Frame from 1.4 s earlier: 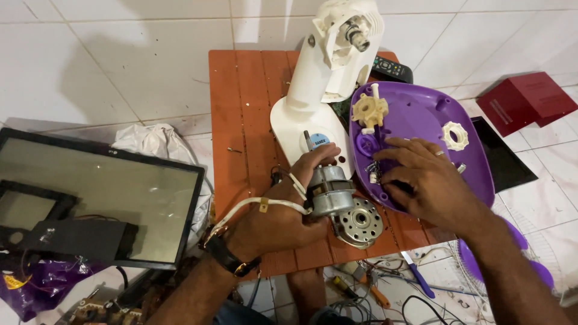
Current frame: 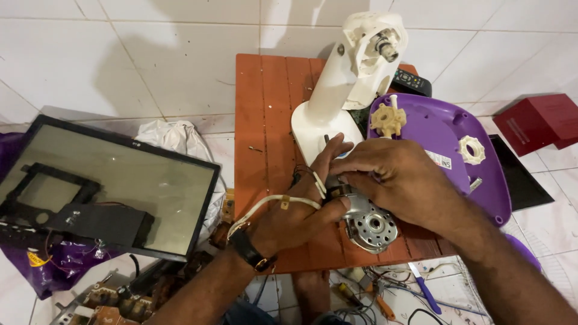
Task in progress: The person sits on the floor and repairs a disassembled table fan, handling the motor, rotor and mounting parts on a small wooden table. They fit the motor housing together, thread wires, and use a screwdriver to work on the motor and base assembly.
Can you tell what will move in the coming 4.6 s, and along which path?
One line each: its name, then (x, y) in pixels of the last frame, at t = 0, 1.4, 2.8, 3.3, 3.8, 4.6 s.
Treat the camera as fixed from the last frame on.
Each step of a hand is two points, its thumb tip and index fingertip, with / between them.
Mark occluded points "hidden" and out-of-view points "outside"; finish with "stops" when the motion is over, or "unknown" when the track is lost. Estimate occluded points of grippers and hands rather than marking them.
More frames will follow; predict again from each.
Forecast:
left hand: (341, 207)/(340, 138) (344, 208)/(341, 179) (344, 209)/(334, 187) (345, 207)/(339, 185) (347, 209)/(342, 189) (344, 207)/(342, 183)
right hand: (347, 184)/(333, 175) (363, 193)/(347, 180) (355, 200)/(350, 187) stops

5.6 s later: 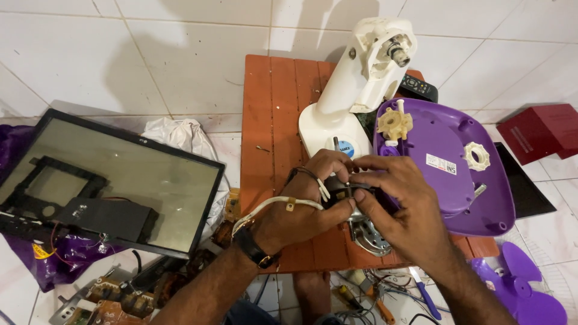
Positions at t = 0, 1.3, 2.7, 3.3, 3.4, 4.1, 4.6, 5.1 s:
left hand: (350, 204)/(343, 186) (355, 203)/(343, 182) (344, 205)/(332, 182) (343, 201)/(335, 177) (343, 200)/(335, 176) (345, 200)/(338, 169) stops
right hand: (357, 197)/(352, 184) (353, 201)/(350, 187) (356, 189)/(348, 189) (349, 182)/(349, 187) stops

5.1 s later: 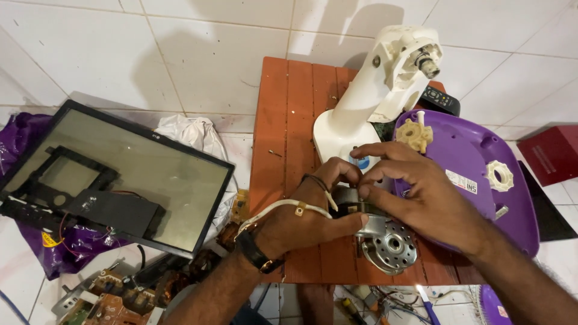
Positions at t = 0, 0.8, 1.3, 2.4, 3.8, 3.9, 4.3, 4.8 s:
left hand: (359, 220)/(355, 184) (359, 218)/(356, 188) (359, 220)/(353, 189) (359, 219)/(356, 187) (358, 218)/(356, 185) (358, 219)/(356, 186) (357, 219)/(350, 200) (356, 218)/(354, 194)
right hand: (365, 195)/(363, 198) (368, 209)/(370, 212) (358, 202)/(367, 205) (371, 202)/(364, 198) (373, 206)/(364, 204) (371, 208)/(363, 203) (370, 207)/(362, 205) (373, 206)/(367, 201)

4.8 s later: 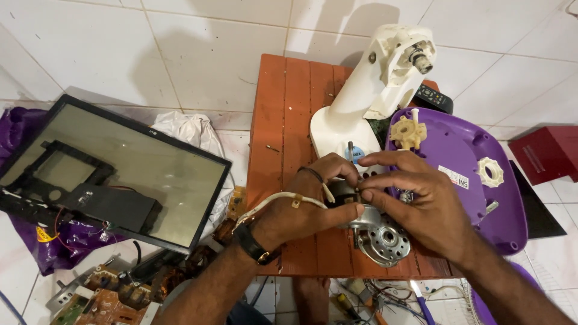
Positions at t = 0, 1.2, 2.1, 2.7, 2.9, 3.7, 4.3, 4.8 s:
right hand: (369, 200)/(363, 195) (375, 205)/(365, 196) (380, 210)/(367, 198) (375, 217)/(362, 201) (372, 216)/(356, 201) (380, 220)/(365, 196) (376, 223)/(359, 203) (371, 226)/(354, 204)

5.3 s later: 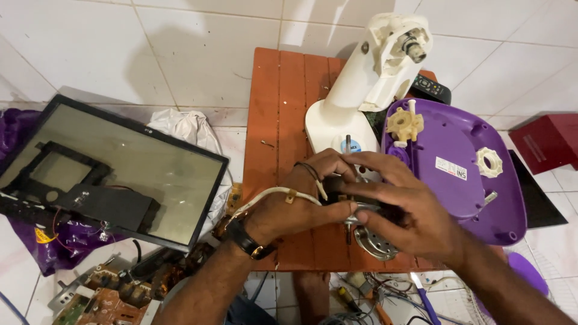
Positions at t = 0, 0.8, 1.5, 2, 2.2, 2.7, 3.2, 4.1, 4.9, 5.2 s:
silver fan motor with wires: (342, 195) (346, 194) (343, 195) (345, 196) (351, 196) (349, 195) (346, 198) (351, 203) (365, 209) (358, 214)
left hand: (354, 211)/(346, 188) (351, 209)/(349, 188) (351, 210)/(351, 178) (352, 210)/(351, 178) (349, 211)/(349, 177) (348, 212)/(347, 178) (347, 209)/(351, 171) (348, 215)/(351, 175) (356, 223)/(354, 203) (346, 218)/(343, 202)
right hand: (359, 219)/(342, 194) (368, 218)/(352, 196) (356, 217)/(341, 196) (358, 219)/(342, 195) (368, 216)/(352, 181) (366, 209)/(347, 185) (361, 196)/(351, 193) (357, 187)/(353, 187) (507, 269)/(495, 250) outside

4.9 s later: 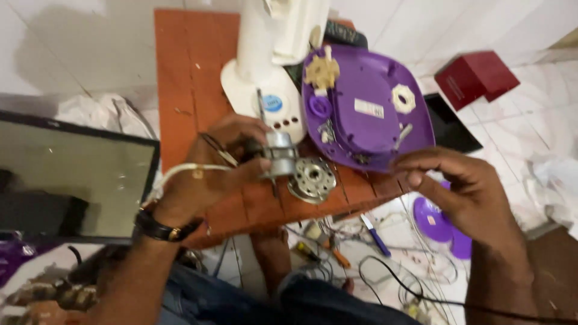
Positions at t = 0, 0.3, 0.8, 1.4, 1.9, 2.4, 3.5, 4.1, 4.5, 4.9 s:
silver fan motor with wires: (276, 154) (278, 162) (279, 163) (277, 163) (257, 162) (252, 159) (248, 162) stops
yellow and black screwdriver: (309, 253) (309, 253) (309, 253) (312, 253) (383, 218) (407, 189) (330, 197) (337, 196) stops
left hand: (270, 169)/(265, 150) (268, 169)/(260, 153) (264, 172)/(255, 151) (265, 171)/(253, 150) (240, 170)/(239, 148) (237, 168)/(229, 148) (233, 173)/(227, 156) stops
right hand: (412, 183)/(401, 169) (411, 257)/(399, 256) (390, 250)/(388, 250) (267, 238)/(268, 227) (389, 233)/(392, 211) (418, 230)/(448, 207) (325, 219)/(330, 196) (328, 216)/(335, 205) (328, 229)/(345, 209) (337, 226)/(353, 213)

